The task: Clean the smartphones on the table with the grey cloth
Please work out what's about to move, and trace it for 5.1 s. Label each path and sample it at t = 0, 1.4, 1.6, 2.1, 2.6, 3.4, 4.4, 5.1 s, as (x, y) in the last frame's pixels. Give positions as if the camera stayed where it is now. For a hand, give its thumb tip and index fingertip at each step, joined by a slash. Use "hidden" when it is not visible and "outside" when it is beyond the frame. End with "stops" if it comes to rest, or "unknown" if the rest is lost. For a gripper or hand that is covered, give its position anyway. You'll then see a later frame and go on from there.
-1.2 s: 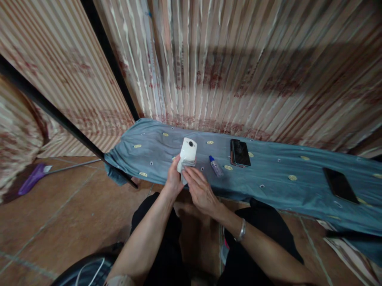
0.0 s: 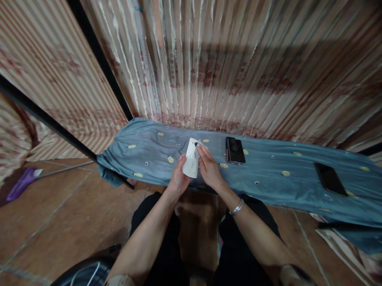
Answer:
white smartphone: (192, 158) (182, 155) (181, 155) (185, 155) (193, 162) (192, 169) (194, 167) (191, 162)
small grey cloth: (200, 148) (189, 167) (188, 168) (194, 163) (200, 153) (195, 154) (198, 151) (197, 150)
left hand: (187, 156)/(188, 153) (177, 154)/(183, 150) (175, 154)/(184, 150) (178, 155)/(184, 149) (186, 160)/(189, 155) (181, 159)/(195, 157) (189, 161)/(196, 157) (181, 160)/(190, 156)
right hand: (200, 159)/(195, 146) (188, 174)/(181, 168) (189, 174)/(183, 166) (191, 170)/(187, 161) (201, 159)/(197, 149) (195, 167)/(185, 156) (196, 165)/(188, 152) (199, 160)/(194, 148)

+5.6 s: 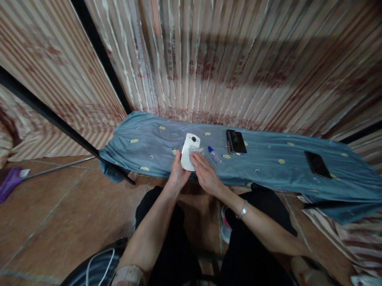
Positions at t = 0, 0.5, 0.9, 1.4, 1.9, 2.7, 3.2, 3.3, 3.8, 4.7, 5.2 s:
white smartphone: (190, 152) (189, 155) (184, 161) (189, 159) (184, 150) (185, 149) (185, 151) (185, 151) (186, 149) (198, 152) (202, 160)
small grey cloth: (196, 153) (186, 150) (184, 147) (190, 141) (188, 148) (184, 154) (186, 159) (188, 158) (194, 158) (194, 160) (203, 145)
left hand: (179, 151)/(189, 146) (176, 151)/(190, 147) (178, 156)/(188, 154) (185, 153)/(190, 152) (179, 150)/(184, 144) (179, 150)/(184, 144) (180, 150)/(185, 144) (180, 149)/(186, 145) (181, 148)/(189, 143) (188, 150)/(198, 150) (200, 152)/(204, 153)
right hand: (196, 169)/(187, 155) (189, 164)/(178, 154) (185, 157)/(177, 149) (193, 147)/(188, 138) (190, 153)/(186, 144) (187, 162)/(178, 156) (187, 165)/(179, 159) (188, 166)/(181, 160) (198, 167)/(188, 160) (200, 168)/(189, 159) (204, 158)/(196, 147)

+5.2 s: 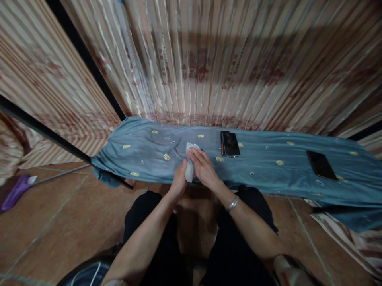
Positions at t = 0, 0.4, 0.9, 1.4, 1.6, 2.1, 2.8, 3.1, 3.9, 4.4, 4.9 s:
white smartphone: (190, 164) (192, 164) (192, 162) (190, 158) (187, 156) (180, 153) (185, 156) (189, 158) (191, 160) stops
small grey cloth: (192, 149) (195, 145) (199, 149) (198, 152) (195, 157) (189, 167) (182, 162) (187, 153) (196, 145) stops
left hand: (187, 157)/(193, 157) (191, 160)/(194, 155) (189, 160)/(191, 153) (184, 156)/(189, 151) (182, 155)/(185, 150) (172, 154)/(177, 150) (177, 154)/(186, 153) (181, 156)/(189, 153) (185, 156)/(192, 153) (184, 156)/(191, 152) (187, 159)/(191, 153)
right hand: (193, 162)/(185, 152) (197, 156)/(191, 145) (201, 153)/(196, 144) (199, 158)/(194, 148) (197, 162)/(190, 152) (191, 172)/(183, 163) (187, 172)/(176, 164) (191, 164)/(181, 153) (199, 156)/(192, 144) (199, 158)/(192, 146) (200, 155)/(193, 142)

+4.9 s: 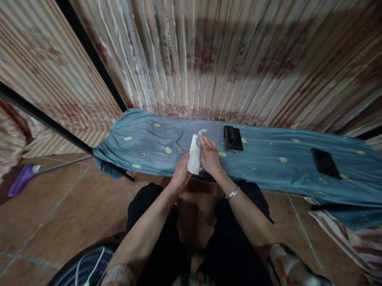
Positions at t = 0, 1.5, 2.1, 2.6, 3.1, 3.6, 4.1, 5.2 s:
white smartphone: (194, 155) (188, 150) (193, 148) (196, 150) (190, 154) (196, 157) (197, 158) (191, 154)
small grey cloth: (199, 138) (184, 155) (195, 156) (197, 157) (199, 159) (204, 151) (203, 145) (188, 152)
left hand: (189, 152)/(193, 147) (176, 145)/(190, 144) (188, 151)/(192, 144) (191, 151)/(187, 145) (184, 148)/(186, 151) (190, 152)/(194, 152) (191, 153)/(199, 151) (177, 148)/(193, 147)
right hand: (202, 149)/(196, 136) (188, 169)/(178, 159) (193, 158)/(190, 147) unknown

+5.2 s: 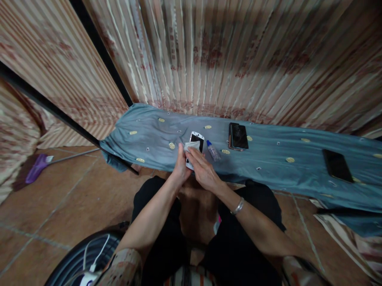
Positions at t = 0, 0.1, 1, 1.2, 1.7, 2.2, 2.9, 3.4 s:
white smartphone: (195, 150) (193, 150) (187, 144) (190, 146) (200, 153) (201, 158) (203, 158) (201, 155)
small grey cloth: (192, 148) (190, 150) (193, 152) (197, 149) (208, 142) stops
left hand: (181, 144)/(197, 143) (179, 142)/(196, 144) (174, 138)/(189, 138) (181, 141)/(192, 140) (194, 148)/(201, 147) (198, 150)/(205, 147) (200, 152)/(207, 151) (196, 150)/(202, 149)
right hand: (194, 165)/(183, 152) (193, 167)/(181, 154) (199, 169)/(186, 156) (203, 164)/(192, 152) (210, 158)/(201, 143) (206, 157)/(195, 144) (211, 154)/(203, 139) (211, 153)/(205, 140)

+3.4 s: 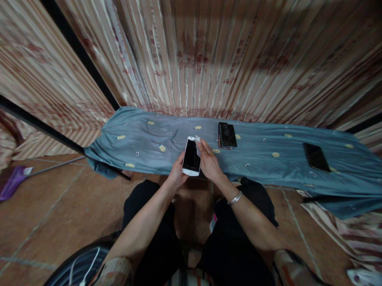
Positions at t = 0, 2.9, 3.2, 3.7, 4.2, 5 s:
white smartphone: (192, 156) hidden (192, 162) (193, 159) (189, 156) (180, 150)
small grey cloth: (198, 141) (190, 143) (193, 143) (199, 143) (200, 148) (186, 170)
right hand: (201, 154)/(195, 141) (194, 151)/(185, 144) (197, 148)/(189, 140) (200, 143)/(195, 141) (197, 144)/(196, 146) (182, 164)/(184, 167)

